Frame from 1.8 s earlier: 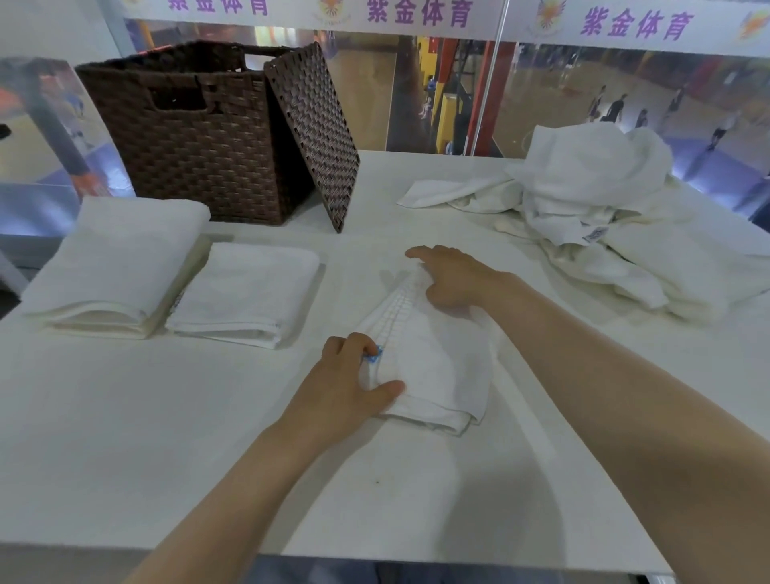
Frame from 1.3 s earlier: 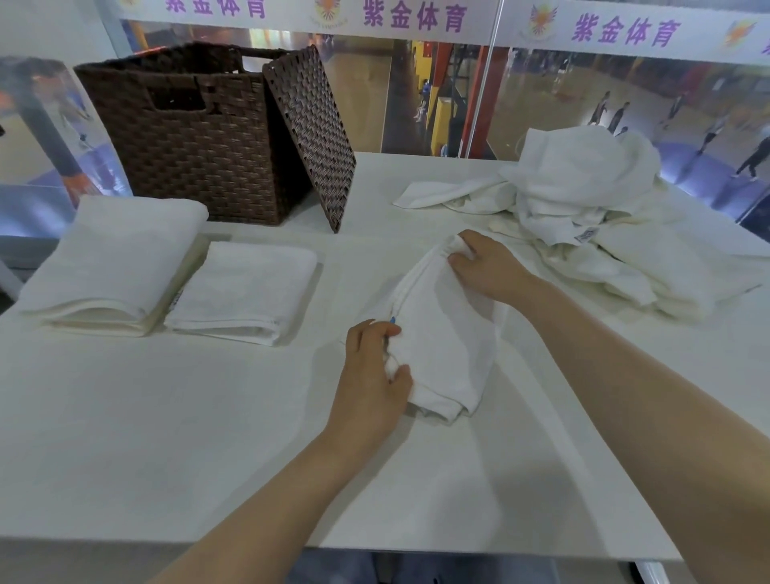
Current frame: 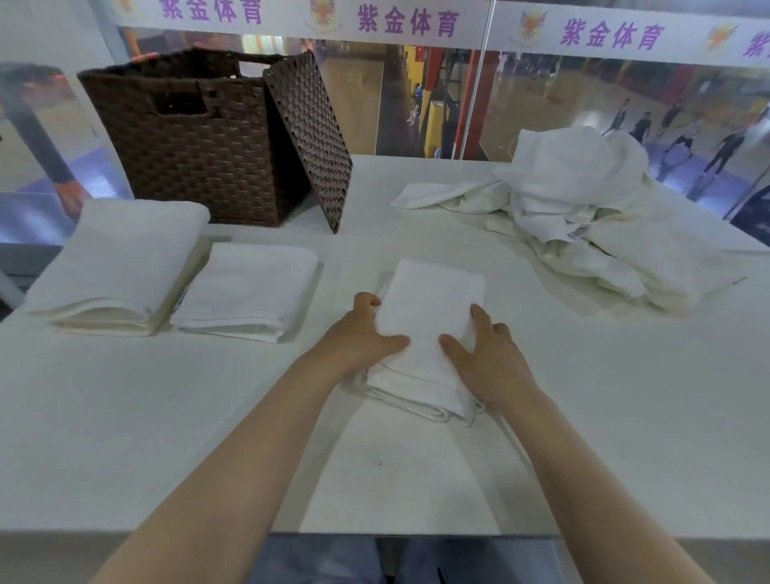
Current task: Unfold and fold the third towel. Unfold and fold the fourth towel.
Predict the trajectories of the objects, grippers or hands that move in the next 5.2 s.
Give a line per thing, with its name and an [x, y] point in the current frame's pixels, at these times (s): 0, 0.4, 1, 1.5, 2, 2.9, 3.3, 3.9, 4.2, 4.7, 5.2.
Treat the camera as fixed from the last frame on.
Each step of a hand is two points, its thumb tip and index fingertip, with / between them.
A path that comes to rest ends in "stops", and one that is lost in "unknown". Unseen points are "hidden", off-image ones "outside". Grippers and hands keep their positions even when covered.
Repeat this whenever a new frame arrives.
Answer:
white towel with blue tag: [426, 337] [402, 341] [214, 200] [261, 268] [250, 272] [241, 273] stops
cream towel: [644, 258] [644, 258] [644, 258] [644, 258] [644, 258] [644, 258] [644, 258] [632, 245] [648, 249] [567, 289] [547, 312]
left hand: [411, 335]/[380, 304] [378, 344]/[357, 300] [180, 210]/[141, 159] [247, 276]/[224, 264] [219, 289]/[203, 236] [320, 282]/[319, 248] [444, 332]/[436, 306] [448, 334]/[445, 311] [447, 334]/[444, 309] [447, 306]/[444, 296] [412, 323]/[432, 289]
right hand: [445, 333]/[477, 303] [420, 336]/[443, 299] [241, 196]/[266, 164] [285, 252]/[304, 232] [268, 268]/[293, 249] [392, 311]/[391, 285] [545, 309]/[543, 286] [598, 287]/[625, 261] [602, 277]/[606, 272] [461, 354]/[453, 346] [519, 352]/[539, 317]

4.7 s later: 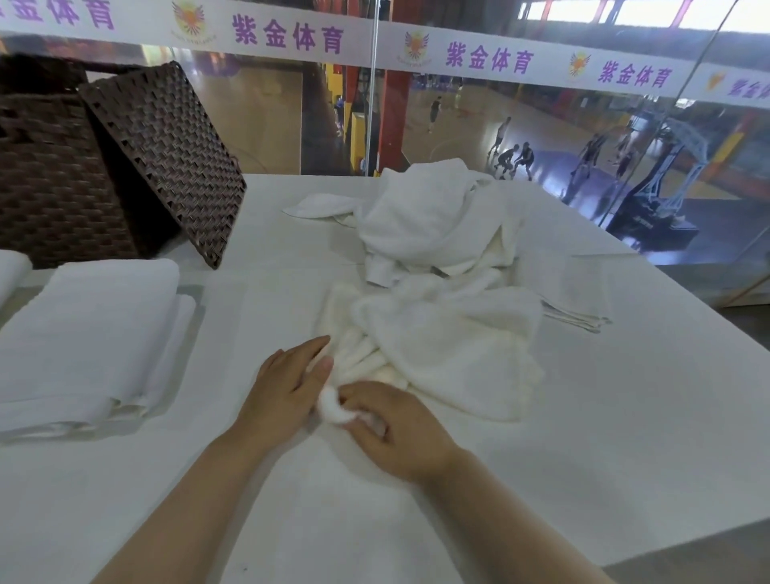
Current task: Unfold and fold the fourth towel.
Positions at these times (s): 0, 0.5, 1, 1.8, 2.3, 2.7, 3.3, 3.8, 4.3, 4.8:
cream towel: [433, 343] [422, 364] [390, 383] [368, 415] [357, 424] [351, 446] [337, 449] [338, 449] [346, 447] [372, 408]
left hand: [330, 358]/[335, 341] [299, 377]/[318, 336] [244, 392]/[260, 373] [205, 455]/[219, 479] [200, 513]/[242, 494] [242, 490]/[250, 488] [231, 484]/[239, 479] [233, 493]/[232, 486] [214, 462]/[231, 451] [261, 354]/[261, 348]
right hand: [348, 412]/[341, 401] [416, 395]/[435, 352] [520, 378]/[505, 367] [526, 386]/[527, 372] [431, 390]/[428, 418] [270, 464]/[267, 449] [267, 480]/[269, 477] [247, 495]/[258, 477] [266, 487]/[276, 478] [332, 473]/[327, 460]

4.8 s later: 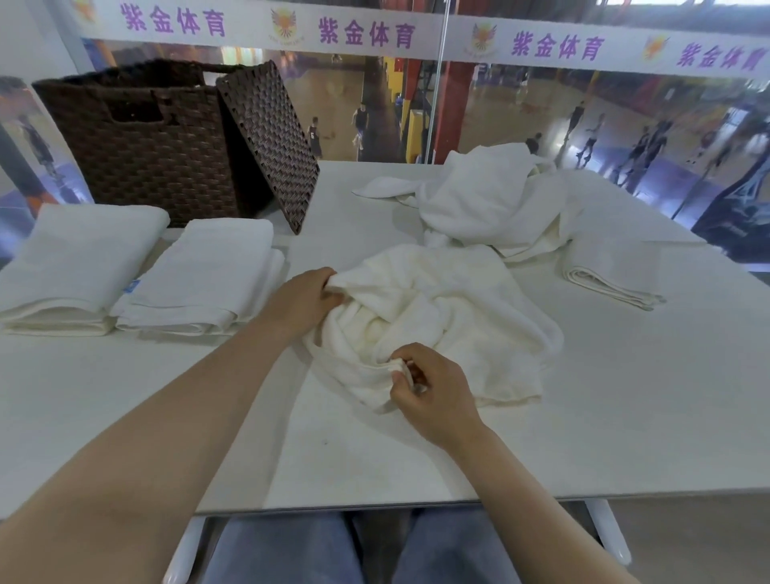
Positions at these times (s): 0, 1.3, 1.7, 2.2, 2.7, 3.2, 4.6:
cream towel: [436, 319] [456, 184] [435, 154] [395, 145] [391, 135] [386, 123] [403, 382]
left hand: [340, 293]/[339, 289] [295, 138]/[268, 146] outside outside outside outside [232, 355]/[245, 366]
right hand: [398, 376]/[393, 369] outside/[648, 15] outside outside outside outside [577, 359]/[571, 363]

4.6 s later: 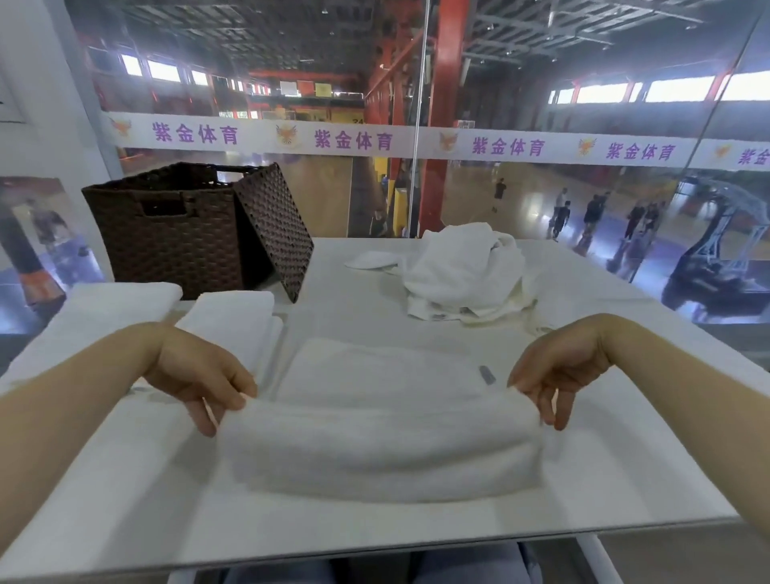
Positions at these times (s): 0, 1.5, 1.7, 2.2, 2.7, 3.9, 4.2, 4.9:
cream towel: [385, 427] [398, 399] [400, 396] [401, 397] [401, 397] [412, 404] [409, 404] [354, 393]
left hand: [239, 410]/[248, 421] [309, 335]/[310, 340] [310, 340]/[318, 338] [331, 341]/[332, 318] [358, 380]/[353, 352] [317, 400]/[313, 379] [315, 401]/[315, 382] [288, 375]/[306, 363]
right hand: [522, 398]/[523, 405] [487, 357]/[499, 365] [489, 353]/[494, 365] [476, 350]/[477, 323] [472, 383]/[470, 372] [522, 367]/[518, 381] [515, 379]/[517, 373] [314, 450]/[295, 415]

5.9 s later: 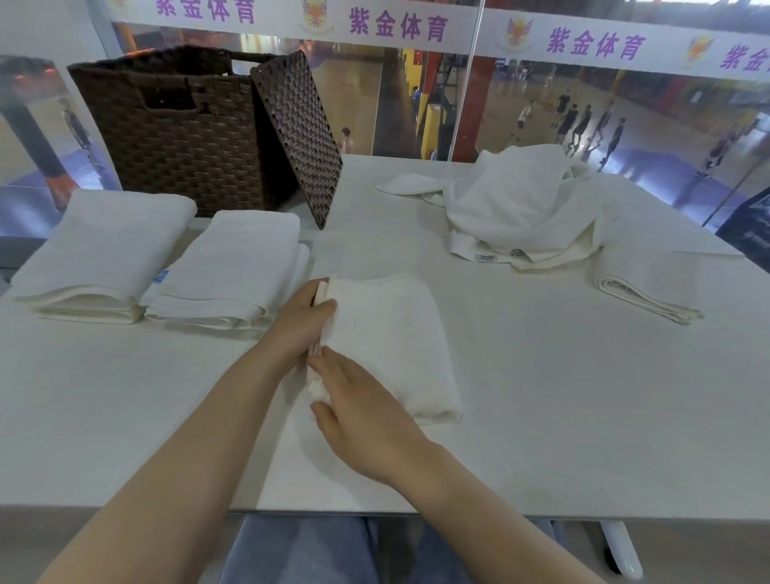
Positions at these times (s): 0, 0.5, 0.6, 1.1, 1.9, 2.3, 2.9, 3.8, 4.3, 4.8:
cream towel: [385, 346] [381, 350] [381, 350] [384, 353] [340, 270] [221, 205] [227, 250] stops
small folded white towel: [646, 281] [646, 281] [646, 281] [646, 281] [646, 281] [646, 281] [646, 281] [646, 281] [657, 275] [614, 296]
left hand: [335, 301]/[338, 284] [367, 339]/[367, 310] [369, 343]/[365, 310] [358, 374]/[333, 324] [294, 303]/[293, 236] [177, 229]/[171, 169] [209, 259]/[205, 237] [410, 321]/[405, 288] [460, 343]/[462, 320] [466, 336]/[458, 318]
right hand: [317, 392]/[308, 349] [398, 353]/[406, 318] [400, 351]/[408, 315] [416, 367]/[428, 330] [358, 300]/[382, 246] [231, 226]/[263, 177] [240, 268]/[267, 232] [508, 325]/[506, 302] [628, 308]/[645, 278] [575, 321]/[596, 328]

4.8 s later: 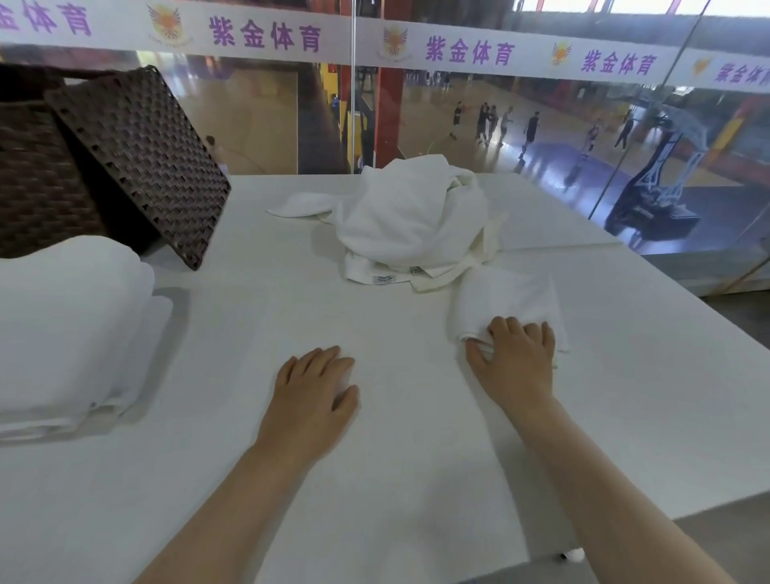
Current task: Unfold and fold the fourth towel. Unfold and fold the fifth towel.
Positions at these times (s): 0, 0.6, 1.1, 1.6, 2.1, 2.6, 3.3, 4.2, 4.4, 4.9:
small folded white towel: [508, 311] [382, 381] [357, 386] [337, 390] [130, 286] outside outside outside stops
left hand: [352, 387]/[352, 359] [353, 407]/[336, 369] [312, 433]/[302, 369] [273, 450]/[270, 380] outside outside outside [225, 321]/[230, 279] [309, 353]/[306, 317] [326, 377]/[334, 351]
right hand: [474, 342]/[496, 345] [355, 443]/[360, 436] [389, 412]/[420, 368] [361, 423]/[379, 411] [113, 318]/[165, 312] outside outside [290, 287]/[298, 272] [383, 292]/[391, 268] [424, 271]/[430, 263]

